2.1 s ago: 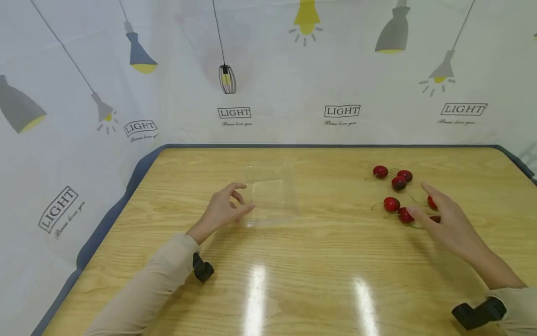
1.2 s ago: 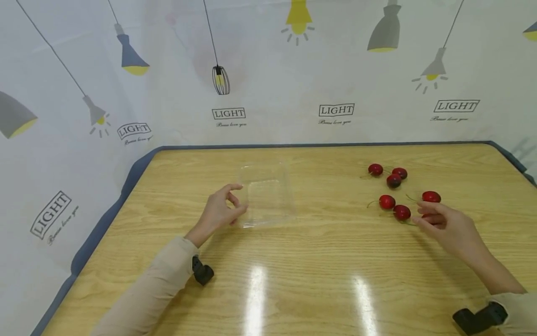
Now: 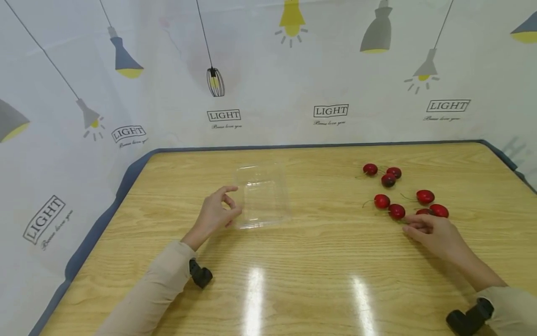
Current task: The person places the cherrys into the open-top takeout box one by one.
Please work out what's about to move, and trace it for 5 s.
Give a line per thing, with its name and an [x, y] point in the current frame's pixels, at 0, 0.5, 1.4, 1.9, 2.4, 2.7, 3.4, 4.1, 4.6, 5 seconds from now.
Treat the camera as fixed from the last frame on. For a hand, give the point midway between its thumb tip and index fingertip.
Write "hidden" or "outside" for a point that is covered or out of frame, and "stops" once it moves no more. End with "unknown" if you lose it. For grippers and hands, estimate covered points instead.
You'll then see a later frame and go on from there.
right hand: [398, 220] [396, 222] [396, 227] [396, 228] [395, 226] [395, 227] [397, 229] [400, 227] [403, 221] [411, 214]

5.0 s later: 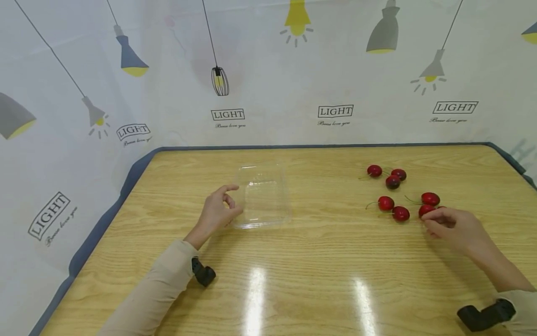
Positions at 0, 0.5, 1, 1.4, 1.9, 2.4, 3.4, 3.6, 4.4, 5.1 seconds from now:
red cherry: [426, 212] [422, 215] [420, 217] [422, 217] [419, 214] [411, 212] [385, 204] [375, 204] [356, 198] [337, 193]
right hand: [416, 217] [422, 211] [425, 209] [427, 205] [423, 202] [417, 199] [393, 192] [381, 190] [360, 181] [340, 174]

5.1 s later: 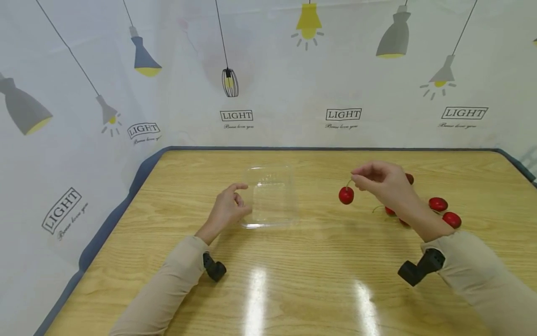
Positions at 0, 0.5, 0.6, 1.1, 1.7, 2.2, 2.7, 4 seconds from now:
red cherry: [346, 195] [326, 197] [323, 197] [310, 197] [299, 186] [289, 184] [281, 180] [265, 172]
right hand: [348, 176] [327, 179] [324, 178] [314, 181] [300, 169] [288, 165] [279, 160] [266, 155]

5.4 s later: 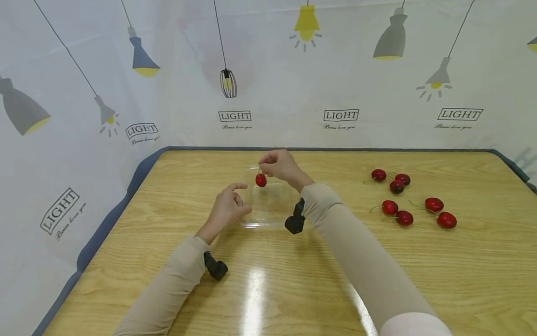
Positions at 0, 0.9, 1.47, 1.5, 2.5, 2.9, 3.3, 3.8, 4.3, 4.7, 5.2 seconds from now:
right hand: [261, 166] [261, 173] [262, 172] [262, 172] [268, 167] [272, 172] [274, 180] [280, 188] [297, 192] [311, 197] [333, 197]

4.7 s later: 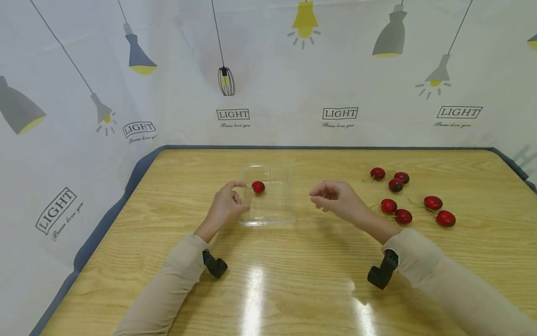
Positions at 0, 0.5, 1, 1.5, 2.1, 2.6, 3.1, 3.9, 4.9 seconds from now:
right hand: [310, 196] [332, 196] [350, 196] [363, 199] [378, 202] [381, 208] [382, 213] [380, 217] [380, 218]

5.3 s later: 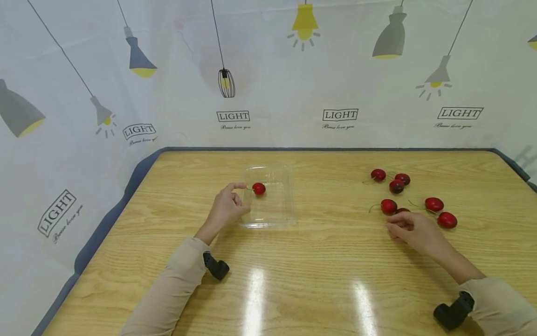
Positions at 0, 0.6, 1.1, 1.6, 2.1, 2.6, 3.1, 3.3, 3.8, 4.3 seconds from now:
dark red cherry: [402, 214] [406, 212] [406, 212] [407, 213] [406, 212] [407, 208] [411, 214] [411, 220] [406, 216] [396, 213]
right hand: [382, 220] [389, 224] [394, 226] [398, 224] [403, 219] [408, 210] [411, 207] [411, 206] [405, 205] [396, 202]

